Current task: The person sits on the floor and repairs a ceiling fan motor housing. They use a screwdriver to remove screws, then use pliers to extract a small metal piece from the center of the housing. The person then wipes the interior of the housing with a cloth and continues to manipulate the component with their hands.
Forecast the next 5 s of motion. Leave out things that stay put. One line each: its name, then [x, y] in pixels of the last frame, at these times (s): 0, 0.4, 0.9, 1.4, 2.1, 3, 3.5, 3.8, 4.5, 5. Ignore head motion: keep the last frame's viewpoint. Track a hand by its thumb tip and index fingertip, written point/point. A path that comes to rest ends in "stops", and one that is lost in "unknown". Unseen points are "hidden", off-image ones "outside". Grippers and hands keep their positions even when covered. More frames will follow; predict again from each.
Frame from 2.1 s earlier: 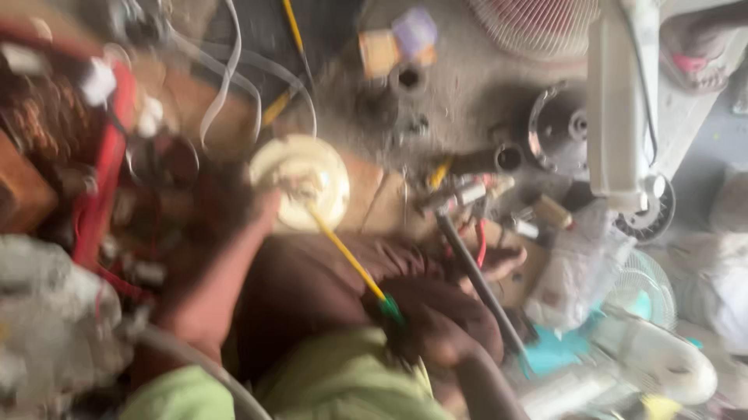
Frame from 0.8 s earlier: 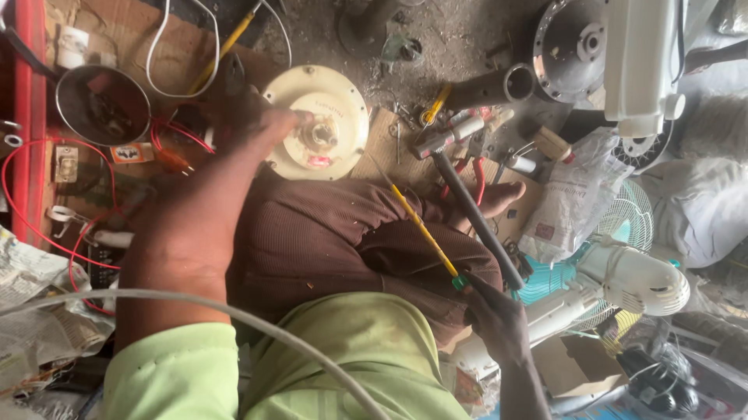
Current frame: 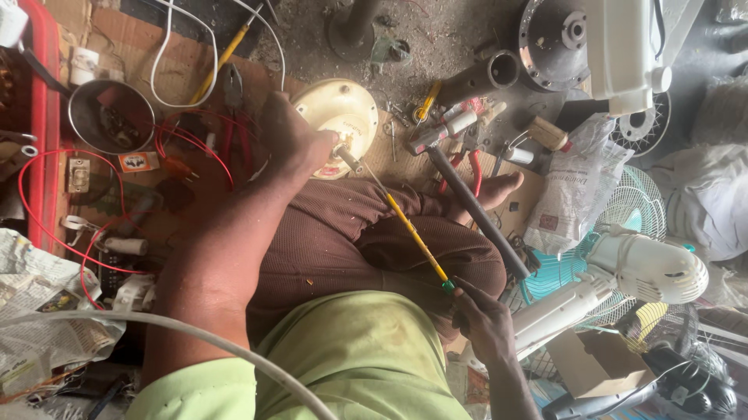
cream round ceiling fan motor housing: [331, 126] [331, 126] [334, 127] [320, 131] [336, 119] [311, 102] [304, 98] stops
long yellow screwdriver with green handle: [421, 244] [418, 239] [426, 236] [419, 238] [417, 237] [404, 231] [396, 229] [397, 212] [399, 226] [389, 228]
left hand: [333, 132]/[286, 98] [334, 136]/[286, 98] [336, 135]/[292, 101] [325, 140]/[271, 101] [335, 114]/[316, 71] [306, 78]/[302, 32] [312, 89]/[287, 31] [307, 88]/[289, 33] [298, 78]/[290, 26] [309, 95]/[274, 43]
right hand: [459, 292]/[455, 280] [458, 290]/[454, 278] [456, 283]/[460, 268] [441, 276]/[444, 271] [462, 277]/[450, 268] [427, 298]/[429, 276] [431, 307]/[431, 297] [451, 279]/[436, 257] [427, 309]/[434, 292] [424, 319]/[422, 304]

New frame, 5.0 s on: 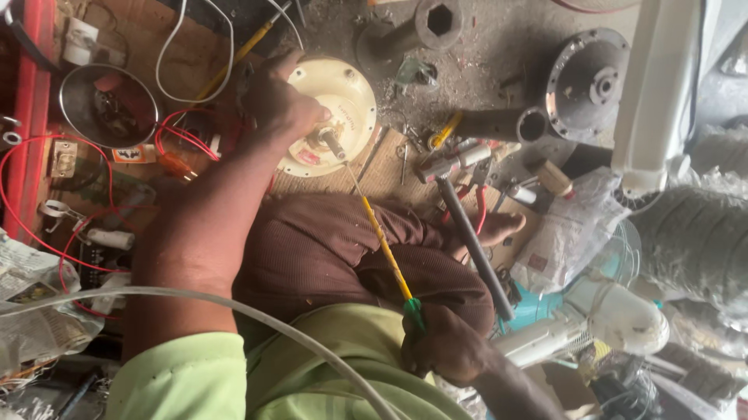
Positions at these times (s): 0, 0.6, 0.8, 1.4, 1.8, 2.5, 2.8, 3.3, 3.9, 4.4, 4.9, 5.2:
cream round ceiling fan motor housing: [320, 117] [304, 119] [303, 127] [313, 135] [319, 134] [346, 145] [349, 147] [352, 146] [351, 146] [350, 144] stops
long yellow screwdriver with green handle: [392, 259] [394, 248] [398, 214] [429, 249] [433, 269] [416, 272] [418, 272] [428, 269] [421, 268] [423, 267] [424, 266] [418, 267]
left hand: [329, 112]/[300, 52] [303, 112]/[266, 58] [299, 114]/[256, 67] [306, 150]/[271, 136] [322, 138]/[279, 122] [341, 162]/[300, 113] [343, 168]/[304, 116] [338, 163]/[306, 114] [334, 163]/[306, 113] [333, 157]/[304, 109] [335, 153]/[310, 109] [337, 152]/[315, 110]
right hand: [414, 356]/[413, 340] [420, 329]/[414, 310] [385, 294]/[375, 266] [448, 314]/[450, 290] [462, 329]/[466, 308] [441, 332]/[446, 313] [442, 328]/[450, 310] [451, 319]/[461, 303] [455, 311]/[455, 312] [452, 320]/[458, 308] [450, 311]/[454, 304] [442, 318]/[450, 309]

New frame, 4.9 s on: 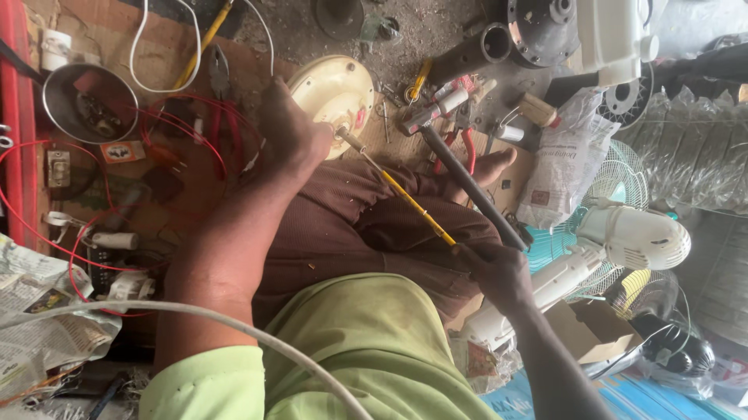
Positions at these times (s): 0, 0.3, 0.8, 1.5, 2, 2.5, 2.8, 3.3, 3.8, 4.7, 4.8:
cream round ceiling fan motor housing: [327, 105] [328, 103] [328, 100] [321, 102] [321, 103] [327, 99] [330, 99] [317, 103] [303, 106] stops
long yellow screwdriver with green handle: [425, 215] [420, 218] [413, 223] [399, 220] [382, 236] [413, 217] [417, 228] [467, 152] [437, 205] [453, 154] [463, 143]
left hand: [316, 120]/[283, 80] [318, 119]/[289, 79] [324, 104]/[293, 52] [339, 96]/[307, 41] [332, 100]/[311, 44] [337, 99]/[293, 42] [338, 97]/[296, 44] [332, 84]/[279, 39] [321, 118]/[319, 91] [337, 77]/[326, 80] [336, 65]/[338, 83]
right hand: [459, 252]/[463, 246] [453, 261]/[460, 253] [456, 283]/[452, 265] [433, 287]/[425, 255] [424, 309]/[421, 288] [441, 273]/[444, 249] [458, 294]/[454, 280] [432, 229]/[427, 222] [448, 288]/[445, 274] [489, 186]/[495, 178] [467, 163]/[471, 159]

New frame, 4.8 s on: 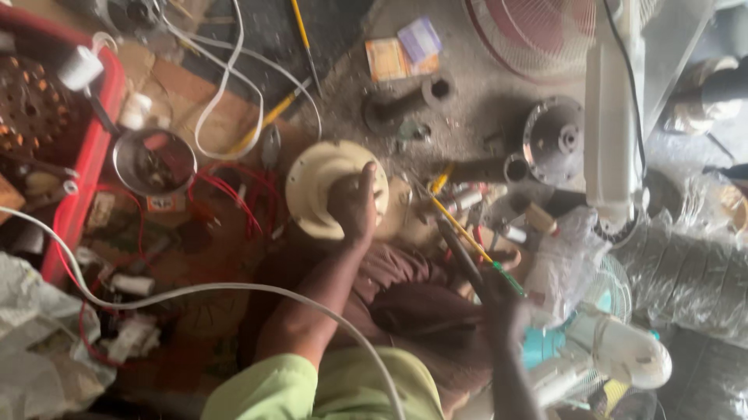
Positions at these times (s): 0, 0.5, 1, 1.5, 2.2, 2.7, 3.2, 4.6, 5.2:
cream round ceiling fan motor housing: [335, 189] [376, 190] [408, 217] [363, 198] [359, 195] [359, 186] [351, 186] [337, 186] [398, 234]
long yellow screwdriver with green handle: [470, 240] [478, 201] stops
small red-handled cutting pliers: [477, 239] [477, 239] [477, 239] [477, 239] [485, 257] [461, 282] [428, 263] [409, 250] [415, 252]
left hand: [372, 164]/[369, 176] [404, 202]/[398, 216] [430, 221]/[436, 223] [386, 202]/[387, 205] [397, 187]/[390, 208] [375, 201]/[371, 209] [389, 172]/[380, 194] [369, 199]/[363, 198] [425, 268]/[423, 255]
right hand: [475, 266]/[478, 261] [408, 187]/[415, 186] [399, 177]/[401, 170] [481, 267]/[482, 265] [479, 244]/[478, 241] [465, 297]/[457, 271] [429, 284]/[422, 263] [403, 259]/[408, 233] [384, 207]/[388, 201]

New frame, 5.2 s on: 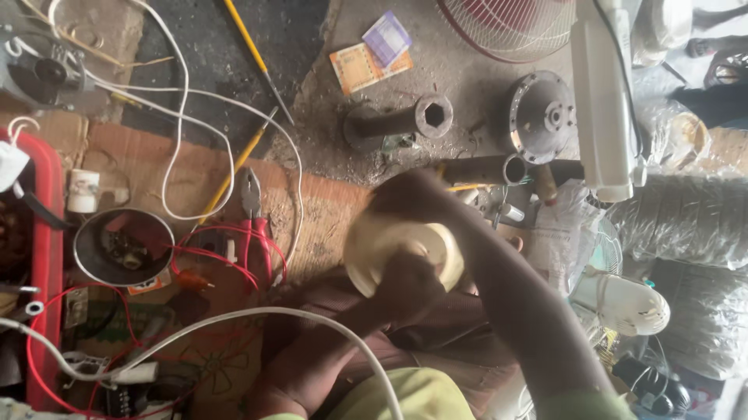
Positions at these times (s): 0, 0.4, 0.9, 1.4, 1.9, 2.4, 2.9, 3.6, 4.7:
cream round ceiling fan motor housing: [401, 245] [359, 201] [357, 215] [352, 217] [350, 217] [349, 218] [378, 242] [382, 238] [392, 238]
small red-handled cutting pliers: [421, 259] [428, 263] [423, 251] [451, 259] [500, 238] [449, 242] [467, 291] stops
left hand: [435, 276]/[431, 264] [395, 230]/[395, 229] [385, 217]/[383, 223] [397, 211]/[384, 220] [373, 222]/[366, 233] [371, 228]/[369, 231] [399, 264]/[389, 266] [350, 188]/[361, 196] [338, 202]/[339, 202]
right hand: [380, 218]/[382, 210] [435, 278]/[438, 279] [406, 252]/[422, 239] [443, 280]/[434, 244] [498, 213]/[495, 191] [427, 263]/[427, 237] [419, 215]/[409, 210] [408, 230]/[427, 201] [397, 247]/[420, 221]

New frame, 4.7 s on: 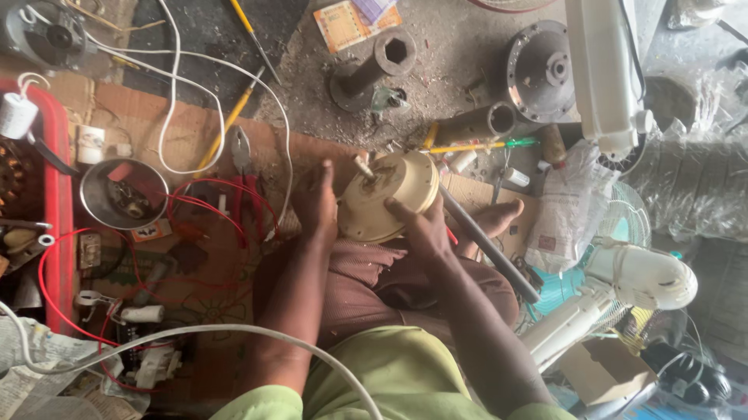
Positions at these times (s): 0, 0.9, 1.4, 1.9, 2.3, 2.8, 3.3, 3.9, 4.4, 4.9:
cream round ceiling fan motor housing: [388, 196] [349, 190] [333, 173] [317, 176] [306, 170] [326, 158] [328, 152] [339, 159] [360, 155] [341, 156]
left hand: [335, 160]/[338, 163] [319, 160]/[327, 167] [352, 144]/[312, 118] [343, 154]/[318, 114] [332, 182]/[297, 143] [341, 179]/[326, 120] [331, 175]/[316, 117] [343, 200]/[320, 154] [373, 186]/[351, 132] [355, 160]/[329, 124]
right hand: [389, 201]/[416, 180] [386, 172]/[362, 174] [387, 175]/[393, 160] [354, 184]/[354, 187] [336, 178]/[334, 191] [340, 182]/[332, 204] [342, 181]/[341, 204] [353, 176]/[347, 179] [362, 183]/[352, 194] [355, 183]/[353, 183]

